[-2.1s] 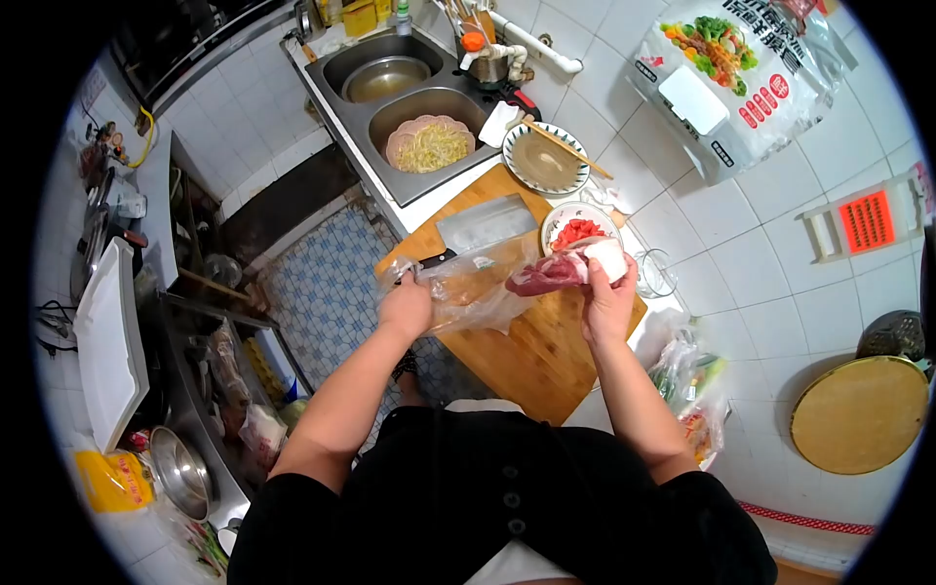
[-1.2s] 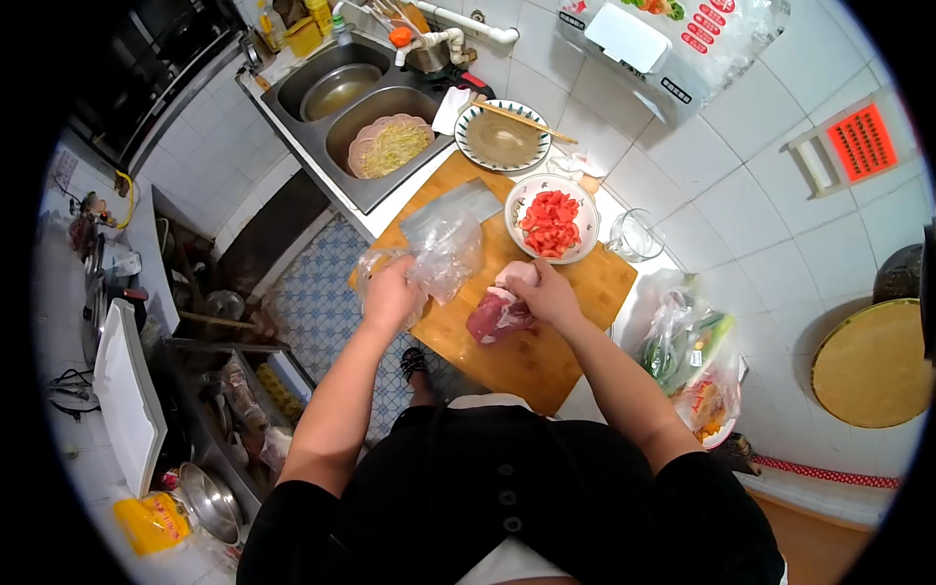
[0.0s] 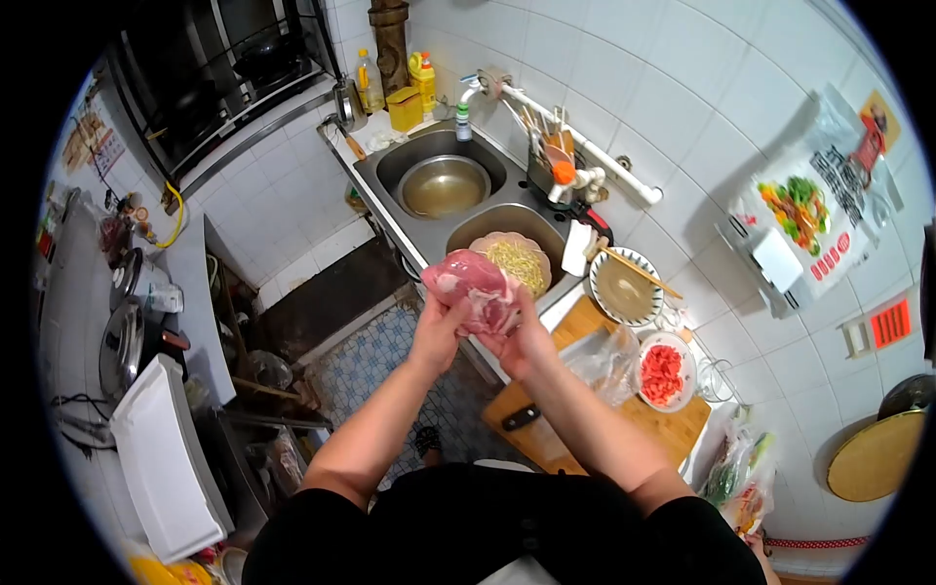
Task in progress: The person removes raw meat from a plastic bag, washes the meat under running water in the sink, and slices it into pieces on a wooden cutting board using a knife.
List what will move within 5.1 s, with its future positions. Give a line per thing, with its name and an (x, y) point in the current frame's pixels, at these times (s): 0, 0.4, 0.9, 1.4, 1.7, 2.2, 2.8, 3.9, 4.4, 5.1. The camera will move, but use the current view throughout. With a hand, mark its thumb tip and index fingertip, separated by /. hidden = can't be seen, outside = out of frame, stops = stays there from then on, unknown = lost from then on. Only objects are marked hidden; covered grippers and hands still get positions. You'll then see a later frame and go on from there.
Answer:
piece of raw pork: (474, 290) (427, 222) (414, 156) (439, 149) (453, 151) (457, 152) (455, 166) (452, 148) (453, 152) (458, 156)
blue and white faucet handle: (471, 79) (471, 79) (471, 79) (469, 82) (470, 78) (486, 92) stops
left hand: (468, 299)/(455, 272) (410, 212)/(423, 208) (411, 147)/(414, 148) (443, 148)/(440, 149) (456, 151)/(454, 152) (461, 145)/(469, 147) (457, 160)/(466, 169) (454, 146)/(455, 148) (457, 153)/(455, 150) (457, 152)/(463, 156)
right hand: (523, 285)/(491, 287) (453, 234)/(448, 236) (456, 145)/(462, 139) (466, 85)/(464, 67) (469, 81)/(462, 65) (462, 152)/(469, 150) (460, 153)/(465, 156) (463, 149)/(466, 152) (465, 155)/(465, 153) (479, 148)/(481, 144)

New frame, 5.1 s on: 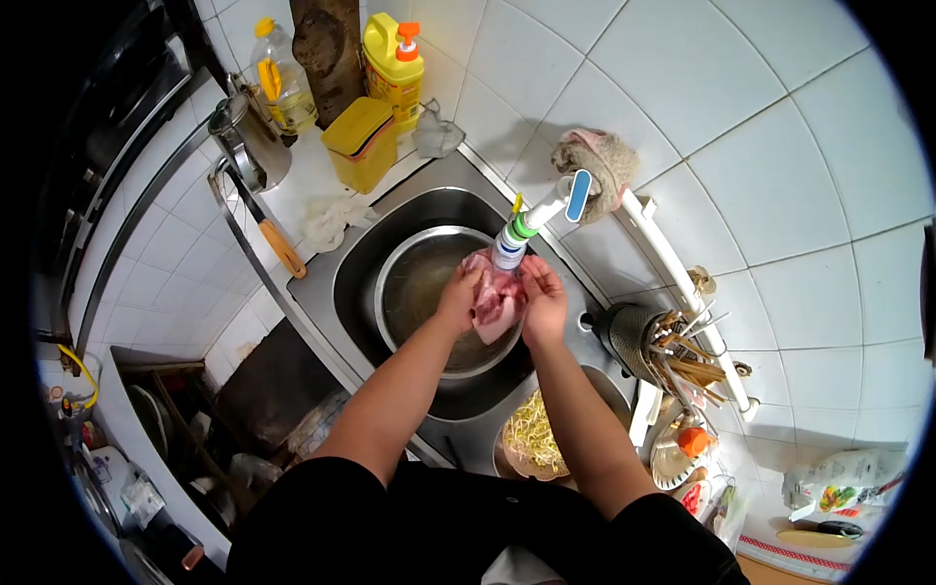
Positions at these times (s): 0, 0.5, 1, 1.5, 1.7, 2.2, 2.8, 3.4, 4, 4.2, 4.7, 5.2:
piece of raw pork: (494, 297) (486, 269) (485, 285) (448, 314) (432, 335) (484, 388) (636, 546) stops
clear plastic bag: hidden hidden hidden (634, 542) (634, 542) (634, 542) (647, 557) (677, 577) (690, 566) (710, 552) (716, 559) (727, 546)
left hand: (480, 260)/(485, 254) (465, 250)/(483, 243) (471, 269)/(485, 261) (452, 320)/(442, 291) (441, 345)/(438, 310) (499, 407)/(502, 364) (632, 563)/(661, 545) outside/(696, 584) (688, 580)/(688, 578) (695, 565)/(698, 559) outside/(713, 580) outside
right hand: (528, 272)/(528, 255) (560, 214)/(594, 178) (525, 265)/(572, 226) (467, 383)/(488, 341) (472, 414)/(486, 380) (588, 531)/(608, 514) (653, 584)/(659, 576) outside (705, 575)/(708, 569) (723, 574)/(727, 567) (703, 573)/(712, 566) outside/(741, 582)

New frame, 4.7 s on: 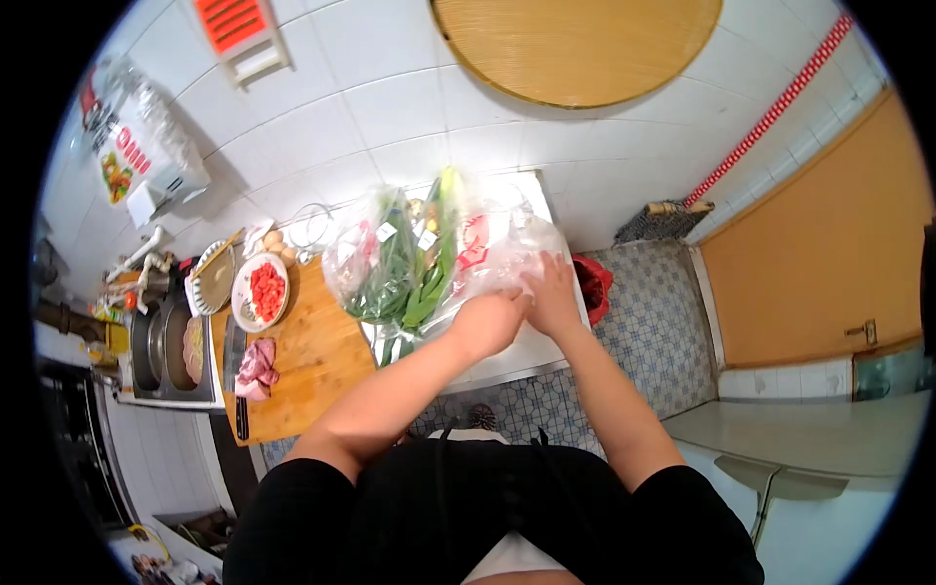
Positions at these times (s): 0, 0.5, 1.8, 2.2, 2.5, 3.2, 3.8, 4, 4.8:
piece of raw pork: (256, 369) (256, 369) (253, 389) (264, 415) (270, 402) stops
clear plastic bag: (519, 260) (485, 230) stops
black-handled steel cleaver: (234, 363) (234, 363) (208, 415) (212, 422) (213, 420) (252, 413) (262, 413) (267, 411) (264, 400)
left hand: (514, 319)/(522, 296) (255, 396)/(255, 390) (229, 461)/(218, 450) (225, 454)/(224, 448) (228, 455)/(229, 452) (267, 452)/(268, 453) (283, 452)/(284, 453) (287, 451)/(286, 450) (284, 435)/(277, 434)
right hand: (530, 300)/(526, 277) (409, 276)/(393, 257) (245, 400)/(229, 373) (247, 402)/(243, 379) (252, 385)/(263, 376) (267, 389)/(274, 392) (285, 403)/(291, 401) (286, 402)/(291, 403) (289, 412)/(293, 409)

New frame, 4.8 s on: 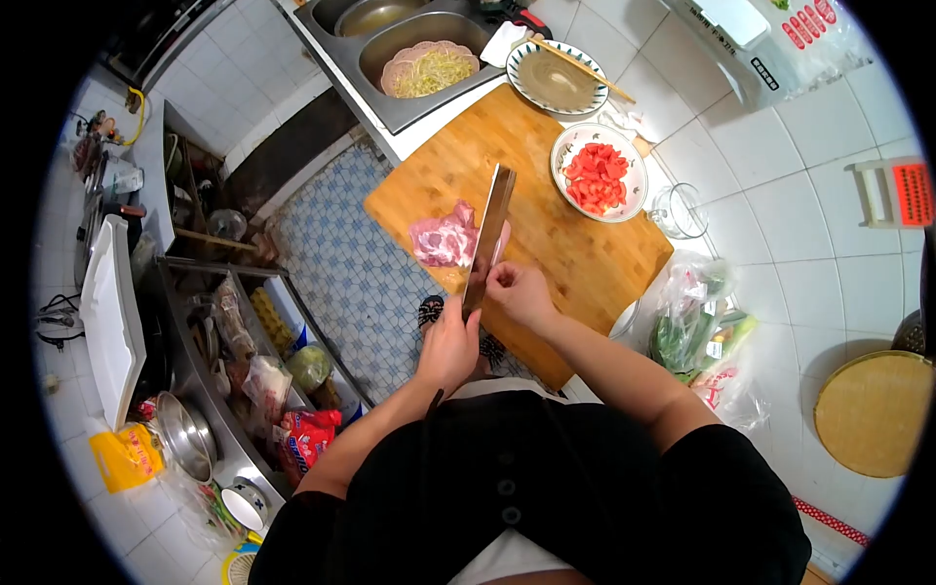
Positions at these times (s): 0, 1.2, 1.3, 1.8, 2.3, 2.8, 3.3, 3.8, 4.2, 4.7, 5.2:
black-handled steel cleaver: (486, 246) (482, 265) (485, 258) (488, 228) (486, 197) (443, 232) (464, 255) (477, 242) (486, 223) (482, 188) (463, 268)
left hand: (475, 314)/(463, 298) (464, 339)/(453, 319) (469, 329)/(457, 308) (475, 302)/(464, 281) (480, 270)/(467, 250) (441, 309)/(427, 294) (449, 331)/(436, 311) (459, 318)/(445, 300) (466, 302)/(453, 285) (465, 261)/(452, 243) (446, 343)/(434, 324)
right hand: (486, 283)/(489, 282) (486, 272)/(487, 271) (484, 268)/(485, 268) (483, 258)/(487, 262) (486, 252)/(490, 256) (485, 251)/(487, 250) (480, 272)/(480, 274) (480, 272)/(480, 274) (484, 273)/(483, 276) (493, 274)/(492, 278) (483, 273)/(485, 270)

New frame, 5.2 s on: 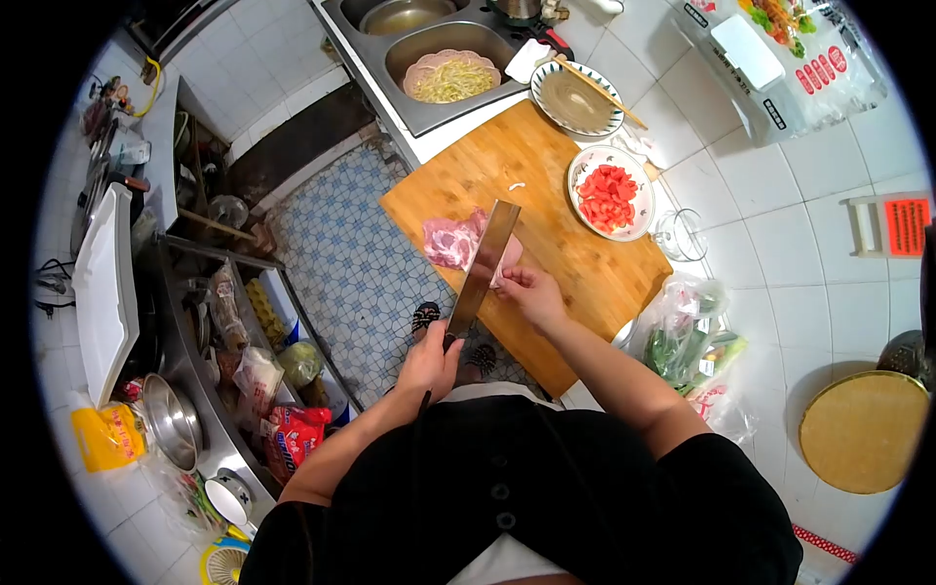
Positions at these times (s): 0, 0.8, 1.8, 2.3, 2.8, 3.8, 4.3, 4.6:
piece of raw pork: (467, 246) (467, 245) (468, 245) (470, 243) (490, 242) (475, 245) stops
black-handled steel cleaver: (481, 272) (483, 271) (493, 256) (499, 246) (493, 183) (499, 259) (500, 271) (499, 268)
left hand: (459, 344)/(448, 325) (466, 341)/(454, 326) (479, 324)/(466, 312) (485, 317)/(472, 307) (490, 225)/(482, 216) (481, 332)/(469, 317) (481, 340)/(469, 330) (489, 329)/(474, 324)
right hand: (496, 279)/(498, 277) (494, 282)/(494, 282) (499, 279)/(497, 285) (507, 279)/(504, 287) (522, 254)/(519, 262) (508, 271)/(507, 270) (505, 279)/(504, 277) (509, 273)/(508, 269)

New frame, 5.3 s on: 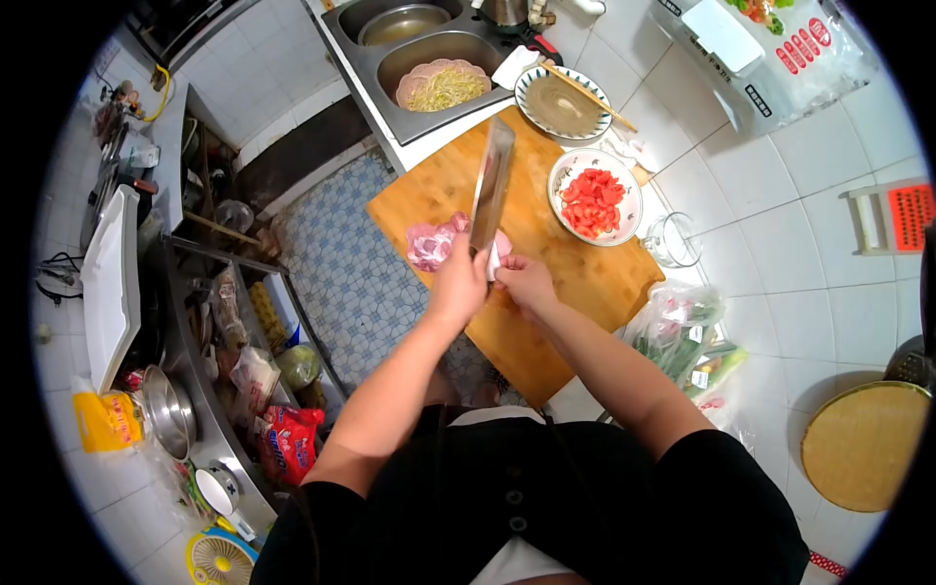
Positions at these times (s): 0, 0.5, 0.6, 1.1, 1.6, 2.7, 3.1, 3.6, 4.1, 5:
piece of raw pork: (448, 246) (438, 250) (440, 251) (442, 251) (445, 250) (436, 244) (429, 241) (431, 243) (471, 254) (440, 249)
black-handled steel cleaver: (488, 193) (462, 236) (464, 238) (464, 228) (473, 219) (476, 203) (478, 190) (497, 172) (458, 211) (455, 257)
left hand: (483, 253)/(469, 242) (459, 308)/(447, 300) (463, 307)/(450, 299) (464, 298)/(450, 287) (471, 281)/(456, 272) (477, 254)/(464, 248) (481, 239)/(464, 240) (495, 213)/(484, 206) (447, 273)/(439, 259) (440, 329)/(428, 317)
right hand: (493, 271)/(493, 267) (488, 247)/(488, 240) (490, 249)/(489, 244) (487, 264)/(485, 264) (488, 256)/(484, 257) (488, 265)/(486, 267) (489, 265)/(486, 265) (493, 264)/(491, 266) (487, 230)/(488, 231) (487, 244)/(489, 237)

